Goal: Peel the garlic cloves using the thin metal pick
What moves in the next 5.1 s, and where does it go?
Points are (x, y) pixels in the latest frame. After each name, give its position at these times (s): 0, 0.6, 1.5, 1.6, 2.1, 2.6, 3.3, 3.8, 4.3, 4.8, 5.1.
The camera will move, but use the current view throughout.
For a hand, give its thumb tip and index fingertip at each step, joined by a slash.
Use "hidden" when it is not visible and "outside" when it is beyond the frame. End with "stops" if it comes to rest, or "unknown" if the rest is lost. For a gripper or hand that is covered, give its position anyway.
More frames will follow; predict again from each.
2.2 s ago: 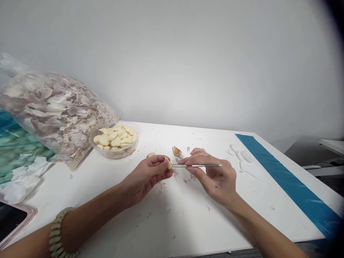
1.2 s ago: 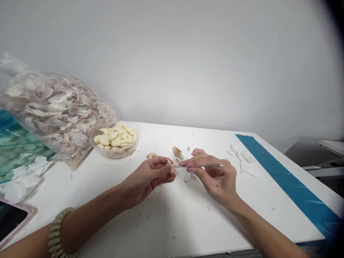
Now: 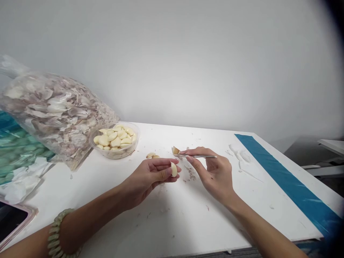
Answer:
pale garlic clove: (174, 170) (170, 163) (165, 157) (166, 158) (169, 159) (171, 155) (169, 155) (169, 157) stops
thin metal pick: (196, 156) (193, 157) (190, 157) (189, 159) (186, 157) (188, 154) (197, 152) (196, 158) (197, 159) (198, 162) (198, 162)
left hand: (176, 168)/(180, 162) (171, 161)/(174, 154) (165, 153)/(161, 161) (166, 154)/(162, 159) (170, 159)/(166, 158) (171, 159)/(170, 156) (171, 156)/(176, 159) (172, 159)/(176, 160) (173, 161)/(174, 159) stops
right hand: (189, 159)/(185, 155) (188, 160)/(182, 157) (186, 159)/(180, 157) (184, 161)/(179, 160) (185, 157)/(179, 158) (189, 151)/(182, 153) (196, 151)/(191, 148) (190, 161)/(187, 155) (190, 163)/(187, 157) (190, 165)/(187, 159) (190, 166)/(187, 159)

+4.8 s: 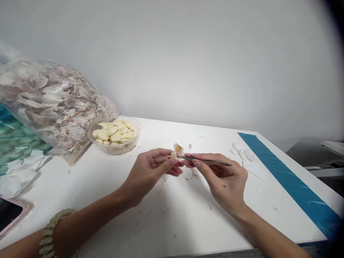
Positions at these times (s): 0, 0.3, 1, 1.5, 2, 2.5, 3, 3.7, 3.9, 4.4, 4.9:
pale garlic clove: (174, 156) (174, 155) (173, 154) (171, 153) (169, 152) (171, 153) (172, 154) (170, 153) (170, 154) (168, 151) (168, 152)
thin metal pick: (204, 161) (204, 161) (205, 162) (203, 163) (201, 162) (201, 165) (202, 168) (199, 170) (199, 170) (200, 170) (201, 162)
left hand: (178, 159)/(178, 156) (178, 159)/(177, 156) (177, 157)/(182, 157) (176, 154)/(180, 154) (172, 150)/(175, 153) (176, 153)/(178, 156) (176, 153)/(180, 157) (174, 152)/(178, 155) (174, 151)/(178, 156) (169, 147)/(177, 152) (169, 150)/(175, 144)
right hand: (195, 163)/(193, 157) (195, 164)/(193, 157) (196, 163)/(195, 158) (194, 165)/(193, 159) (192, 166)/(190, 158) (191, 167)/(191, 160) (194, 167)/(190, 162) (193, 171)/(187, 167) (192, 172)/(186, 168) (192, 173)/(186, 168) (194, 165)/(189, 159)

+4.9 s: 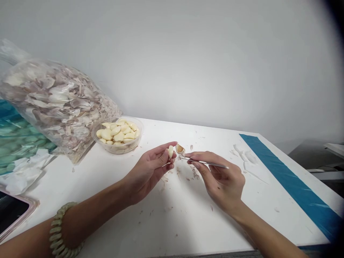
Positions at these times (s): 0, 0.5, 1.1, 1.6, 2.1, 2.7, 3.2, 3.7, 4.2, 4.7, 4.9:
pale garlic clove: (170, 152) (175, 156) (176, 158) (177, 160) (178, 161) (182, 167) stops
thin metal pick: (203, 162) (206, 165) (209, 165) (210, 167) (211, 163) (218, 167) (217, 174) (215, 176) (214, 182) (216, 177) (215, 175)
left hand: (172, 150)/(178, 144) (175, 155)/(184, 149) (176, 156)/(187, 153) (178, 157)/(189, 153) (178, 159)/(188, 153) (182, 165)/(194, 162) (182, 165)/(186, 179) (184, 164)/(175, 182) (183, 164)/(178, 180) (181, 162)/(179, 180) (182, 164)/(184, 179)
right hand: (196, 165)/(192, 159) (197, 168)/(195, 161) (198, 168)/(198, 161) (199, 169)/(198, 163) (204, 167)/(197, 158) (209, 168)/(202, 165) (205, 173)/(195, 171) (202, 174)/(191, 172) (205, 178)/(193, 179) (204, 173)/(194, 174) (204, 172)/(193, 171)

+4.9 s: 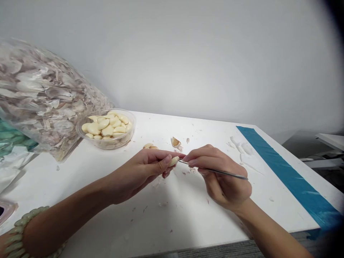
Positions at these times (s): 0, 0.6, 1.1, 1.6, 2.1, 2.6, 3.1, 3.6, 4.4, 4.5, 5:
pale garlic clove: (174, 161) (175, 161) (174, 158) (171, 155) (168, 151) (164, 147) (167, 150) (169, 152) (166, 147) (165, 147) (168, 153)
thin metal pick: (212, 170) (213, 174) (213, 177) (209, 179) (204, 180) (202, 179) (200, 165) (202, 166) (202, 169) (201, 170) (202, 166)
left hand: (176, 158)/(178, 175) (177, 158)/(178, 175) (176, 156)/(186, 157) (176, 153)/(180, 152) (171, 147)/(174, 142) (165, 144)/(168, 140) (167, 147)/(171, 147) (169, 149)/(172, 148) (166, 144)/(168, 143) (166, 145)/(167, 143) (169, 149)/(171, 147)
right hand: (200, 166)/(187, 166) (201, 168)/(190, 176) (200, 171)/(189, 177) (198, 173)/(186, 180) (194, 176)/(183, 181) (194, 175)/(182, 179) (193, 166)/(184, 161) (195, 166)/(186, 162) (196, 169)/(186, 167) (195, 170)/(184, 169) (193, 168)/(186, 161)

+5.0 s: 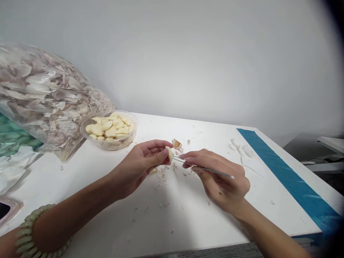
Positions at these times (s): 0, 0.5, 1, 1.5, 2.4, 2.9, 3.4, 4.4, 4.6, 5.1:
thin metal pick: (203, 168) (202, 169) (204, 172) (203, 171) (200, 175) (206, 171) (203, 170) (200, 173) (201, 173) (202, 171)
right hand: (195, 169)/(188, 162) (194, 171)/(185, 167) (196, 171)/(186, 171) (193, 171)/(184, 167) (193, 174)/(182, 175) (196, 170)/(188, 167) (192, 170)/(183, 166) (192, 173)/(182, 173) (194, 172)/(181, 173) (193, 171)/(184, 166)

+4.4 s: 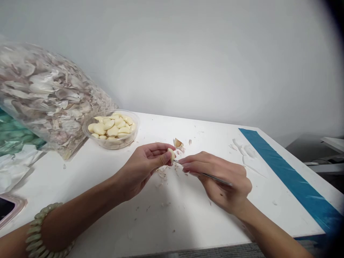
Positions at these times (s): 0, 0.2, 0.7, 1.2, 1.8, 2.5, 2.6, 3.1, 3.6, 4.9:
thin metal pick: (203, 173) (204, 173) (205, 171) (204, 173) (204, 175) (204, 175) (204, 177) (204, 173) (209, 167) (203, 180)
left hand: (174, 152)/(174, 152) (175, 152)/(176, 151) (175, 152)/(176, 151) (176, 153)/(178, 152) (177, 152)/(178, 152) (174, 151)/(176, 150) (174, 151)/(176, 150) (173, 150)/(174, 149) (172, 149)/(171, 150) (182, 163)/(181, 158)
right hand: (195, 173)/(185, 173) (197, 172)/(184, 173) (196, 171)/(188, 166) (194, 173)/(185, 171) (194, 173)/(183, 172) (196, 173)/(186, 175) (195, 175)/(185, 178) (193, 172)/(186, 167) (197, 167)/(192, 159) (199, 179)/(190, 167)

